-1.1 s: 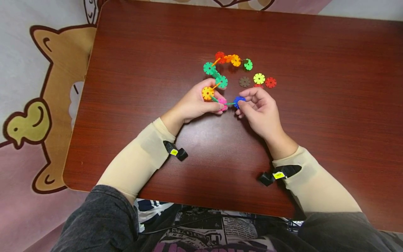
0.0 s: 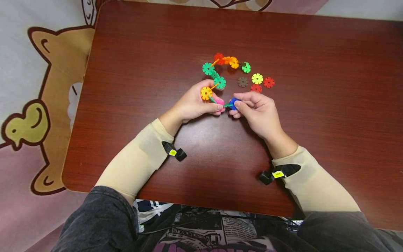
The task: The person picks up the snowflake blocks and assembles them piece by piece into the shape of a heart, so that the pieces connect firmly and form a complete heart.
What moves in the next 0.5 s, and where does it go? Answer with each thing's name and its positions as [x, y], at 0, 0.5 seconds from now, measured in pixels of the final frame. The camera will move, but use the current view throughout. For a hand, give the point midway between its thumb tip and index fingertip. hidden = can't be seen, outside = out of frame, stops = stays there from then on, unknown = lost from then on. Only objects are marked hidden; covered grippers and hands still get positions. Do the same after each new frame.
right hand: [239, 99] [256, 89]

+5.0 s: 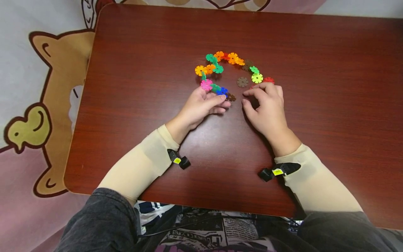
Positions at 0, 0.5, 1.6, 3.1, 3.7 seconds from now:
multicolored snowflake block chain: [218, 69] [217, 68] [217, 68] [220, 70] [228, 78]
green snowflake block: [215, 87] [215, 87] [214, 88] [215, 91] [217, 101]
blue snowflake block: [222, 92] [222, 91] [221, 92] [221, 96] [223, 106]
brown snowflake block: [230, 97] [230, 97] [229, 98] [229, 102] [228, 114]
red snowflake block: [253, 88] [251, 99] [241, 101] [237, 106] [234, 117]
left hand: [230, 96] [229, 95] [227, 95] [229, 98] [229, 109]
right hand: [249, 96] [253, 94] [244, 101] [240, 105] [234, 114]

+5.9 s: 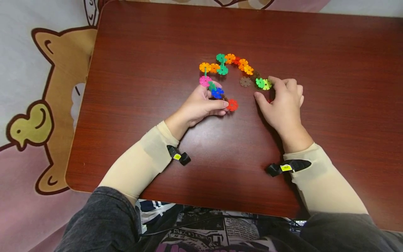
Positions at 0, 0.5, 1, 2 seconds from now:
yellow-green snowflake block: [267, 85] [268, 96] [243, 105] [240, 105]
right hand: [268, 85] [267, 88] [247, 104] [243, 106]

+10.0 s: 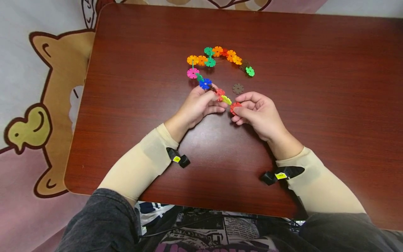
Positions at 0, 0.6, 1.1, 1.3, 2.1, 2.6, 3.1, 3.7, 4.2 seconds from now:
multicolored snowflake block chain: [210, 62] [212, 63] [218, 64] [216, 63] [213, 62] [212, 62] [212, 61] [211, 61] [218, 60]
yellow-green snowflake block: [226, 99] [227, 102] [230, 110] [230, 105] [225, 100] [224, 99] [224, 97] [223, 97] [223, 102]
brown snowflake block: [237, 88] [237, 88] [237, 88] [237, 88] [238, 89] [241, 102] [241, 107] [238, 109] [238, 115]
left hand: [224, 94] [227, 96] [233, 103] [233, 100] [230, 98] [228, 97] [228, 96] [227, 96] [230, 101]
right hand: [239, 105] [238, 107] [238, 112] [238, 108] [242, 99] [246, 102] [245, 108] [245, 112] [241, 116]

